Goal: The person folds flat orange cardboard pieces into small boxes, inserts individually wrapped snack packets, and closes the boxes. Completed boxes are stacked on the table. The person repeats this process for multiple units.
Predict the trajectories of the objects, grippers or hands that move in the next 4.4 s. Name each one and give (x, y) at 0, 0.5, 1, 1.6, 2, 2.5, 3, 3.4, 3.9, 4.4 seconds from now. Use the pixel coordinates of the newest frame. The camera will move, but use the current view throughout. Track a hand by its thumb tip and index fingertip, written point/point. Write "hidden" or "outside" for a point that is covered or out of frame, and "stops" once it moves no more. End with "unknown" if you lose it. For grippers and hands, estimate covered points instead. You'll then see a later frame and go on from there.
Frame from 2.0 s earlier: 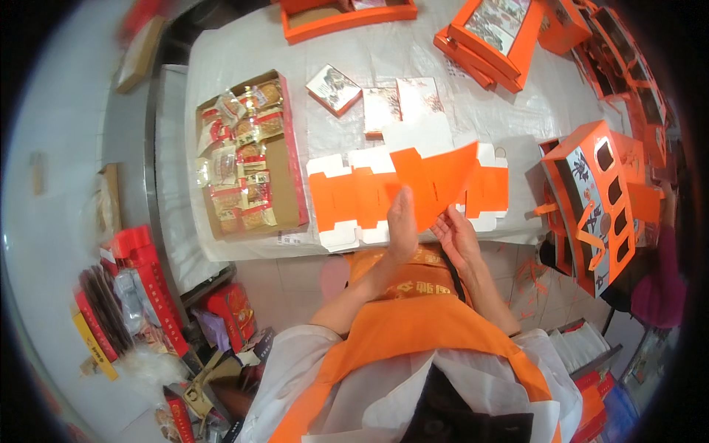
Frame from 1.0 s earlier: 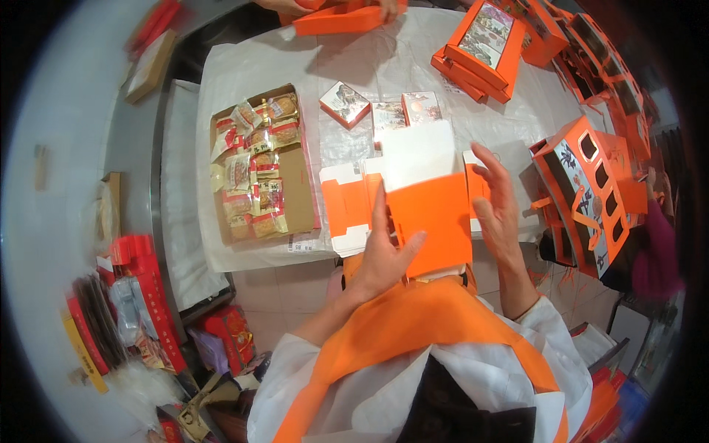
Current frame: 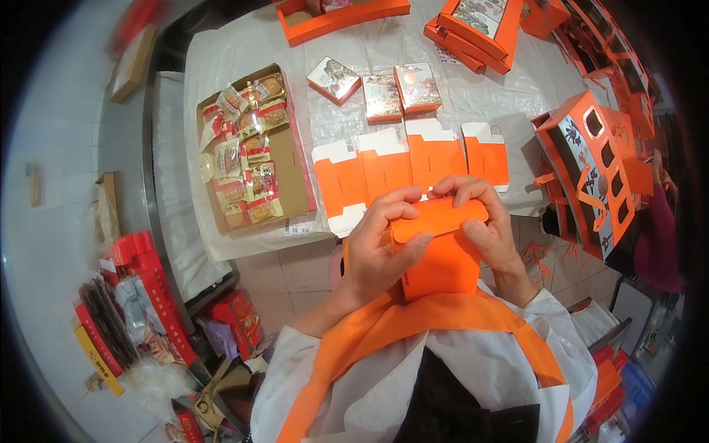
orange box with landscape print: (439, 250) (439, 249) (368, 256) (270, 261) (267, 221) (306, 187) (398, 246) (387, 251) stops
gold wrapped snack packet: (271, 115) (271, 115) (271, 115) (278, 115) (272, 143) hidden hidden hidden hidden hidden
left hand: (422, 232)/(411, 211) (400, 214)/(412, 207) (352, 249)/(329, 222) (252, 284)/(256, 281) (245, 244)/(244, 243) (274, 210)/(264, 199) (374, 237)/(360, 205) (355, 225)/(353, 221) (366, 231)/(358, 217) (355, 222)/(361, 218)
right hand: (458, 224)/(457, 206) (466, 199)/(451, 196) (352, 204)/(339, 214) (283, 127)/(265, 110) (275, 141)/(274, 125) (337, 164)/(332, 160) (401, 204)/(391, 198) (406, 218)/(406, 218) (404, 221)/(403, 203) (410, 208)/(398, 207)

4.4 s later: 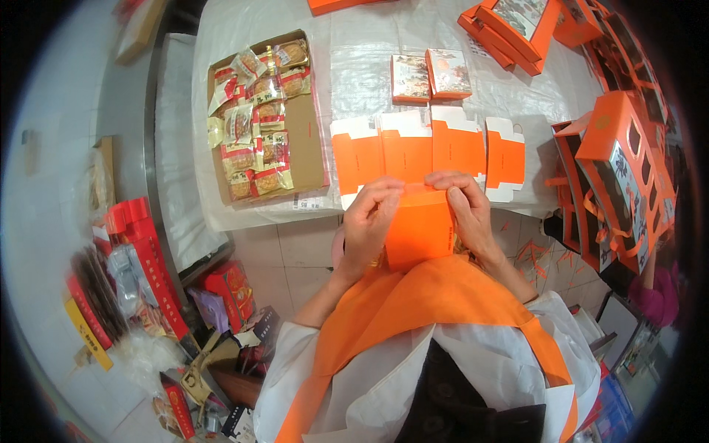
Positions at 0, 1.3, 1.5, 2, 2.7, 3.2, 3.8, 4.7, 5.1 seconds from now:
orange box with landscape print: (419, 228) (425, 219) (426, 215) (406, 130) (422, 68) stops
left hand: (393, 199)/(400, 196) (390, 196)/(402, 190) (376, 186)/(399, 176) (415, 139)/(386, 121) (400, 161)/(392, 157) (402, 181)/(380, 168) (404, 178)/(388, 168) (388, 151)/(380, 139) (391, 148)/(382, 138)
right hand: (450, 191)/(438, 189) (450, 217)/(444, 207) (458, 194)/(451, 190) (436, 140)/(437, 128) (446, 100)/(453, 90) (437, 188)/(435, 172) (435, 191)/(433, 169) (440, 189)/(433, 169) (441, 190)/(433, 169)

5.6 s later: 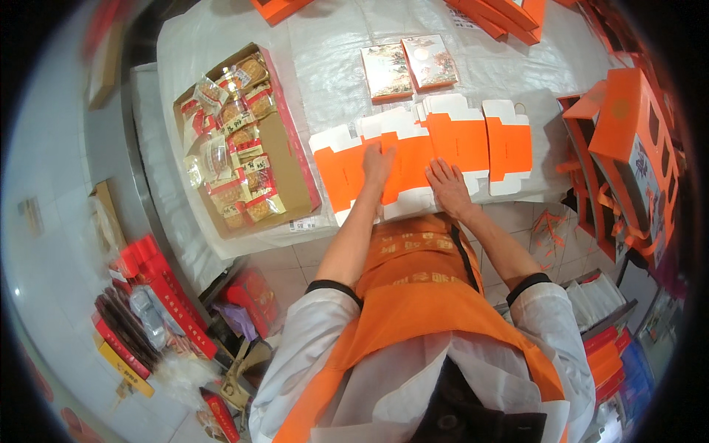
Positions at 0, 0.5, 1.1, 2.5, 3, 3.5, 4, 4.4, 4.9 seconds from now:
orange box with pink print: (401, 163) (379, 160) (394, 212) (429, 309) (424, 313) (343, 314) (280, 273) (270, 259) (259, 220)
pale wrapped snack packet: (215, 158) (215, 158) (215, 158) (215, 158) (215, 158) (215, 158) (217, 152) (219, 151) (263, 170)
left hand: (386, 144)/(381, 143) (356, 165)/(370, 157) (353, 193)/(365, 165) (408, 266)/(408, 249) (386, 253)/(401, 238) (353, 279)/(332, 255) (269, 293)/(273, 285) (259, 283)/(263, 274) (244, 241)/(238, 219)
right hand: (441, 189)/(429, 168) (427, 174)/(409, 176) (399, 250)/(390, 220) (459, 256)/(450, 241) (460, 232)/(440, 235) (335, 253)/(328, 257) (214, 145)/(222, 139) (214, 148)/(230, 126) (286, 179)/(294, 169)

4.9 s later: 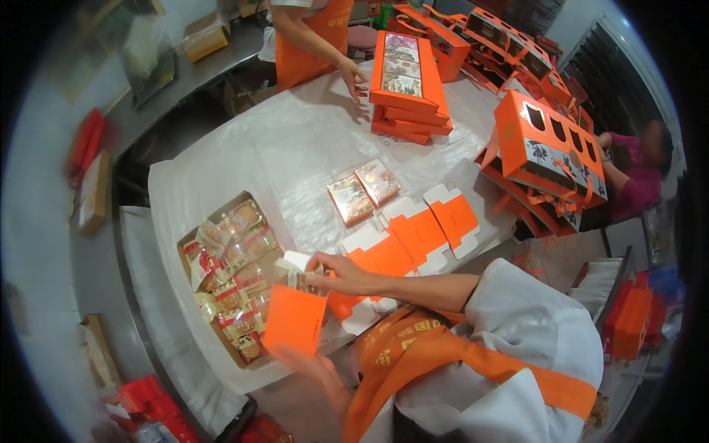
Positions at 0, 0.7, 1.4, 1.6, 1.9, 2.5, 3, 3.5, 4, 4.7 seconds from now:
orange box with pink print: (295, 319) (469, 299) (487, 298) (490, 302) (476, 307) (481, 296) (482, 289) (480, 291) (410, 265) (309, 228)
left hand: (281, 345)/(267, 334) (415, 318)/(390, 295) (409, 296)/(405, 294) (417, 297)/(414, 290) (433, 291)/(428, 279) (410, 299)/(411, 283) (406, 282)/(407, 273) (405, 290)/(408, 284) (404, 303)/(382, 284) (355, 270)/(338, 255)
right hand: (311, 282)/(312, 276) (433, 271)/(418, 261) (448, 274)/(449, 267) (446, 281)/(445, 271) (462, 270)/(460, 256) (442, 271)/(432, 271) (445, 263)/(434, 265) (443, 271)/(433, 272) (418, 237)/(410, 231) (332, 231)/(330, 224)

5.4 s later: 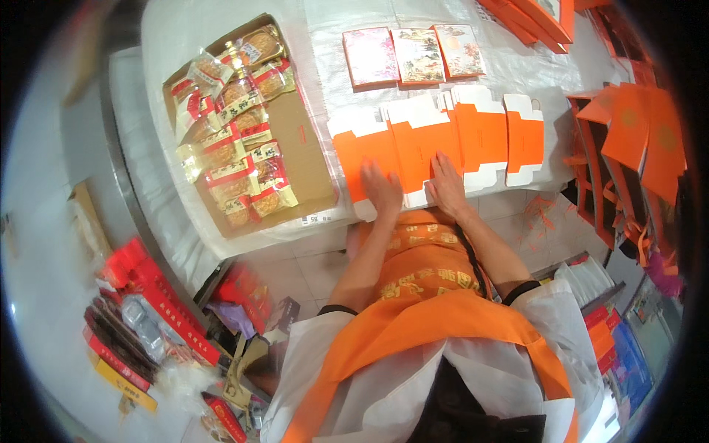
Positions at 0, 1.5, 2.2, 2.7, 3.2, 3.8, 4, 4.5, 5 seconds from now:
orange box with white flaps: (362, 161) (362, 161) (378, 133) (425, 171) (435, 192) (428, 272) (430, 283) stops
left hand: (390, 174)/(373, 159) (372, 162)/(354, 157) (335, 178)/(351, 182) (383, 197)/(407, 190) (422, 210)/(416, 186) (413, 284)/(366, 215) (419, 288)/(408, 244) (405, 263)/(415, 244) (428, 287)/(419, 266)
right hand: (430, 184)/(435, 157) (407, 181)/(397, 157) (417, 166)/(400, 161) (478, 201)/(455, 181) (420, 247)/(410, 221) (475, 264)/(459, 254) (470, 260)/(451, 251) (456, 269)/(470, 230) (448, 278)/(455, 263)

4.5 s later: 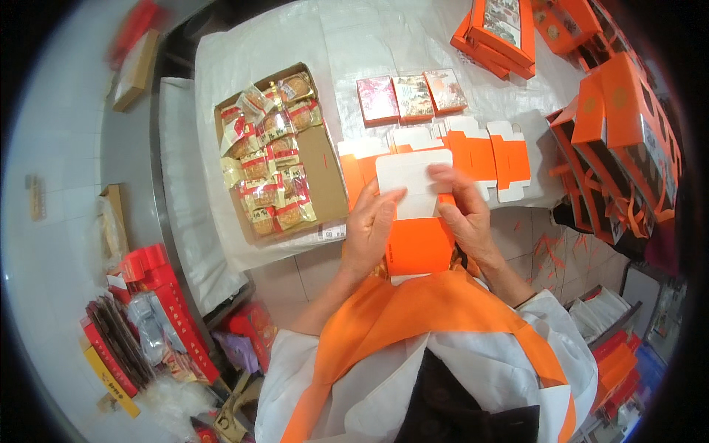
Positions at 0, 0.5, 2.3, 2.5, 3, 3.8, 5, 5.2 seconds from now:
orange box with white flaps: (419, 236) (423, 240) (294, 283) (288, 267) (311, 199) (350, 175) (425, 243) (426, 234)
gold and red wrapped snack packet: (260, 194) (260, 194) (257, 196) (279, 176) (373, 107) (397, 119) hidden hidden
left hand: (395, 202)/(404, 196) (419, 235)/(408, 211) (271, 302)/(269, 301) (268, 288)/(261, 289) (285, 227)/(264, 220) (315, 195)/(292, 180) (393, 184)/(398, 190) (399, 205)/(395, 217)
right hand: (437, 208)/(438, 169) (436, 231)/(439, 213) (270, 204)/(258, 200) (281, 181)/(278, 171) (386, 109)/(393, 92) (410, 151)/(407, 121) (435, 200)/(427, 193) (448, 193)/(443, 197)

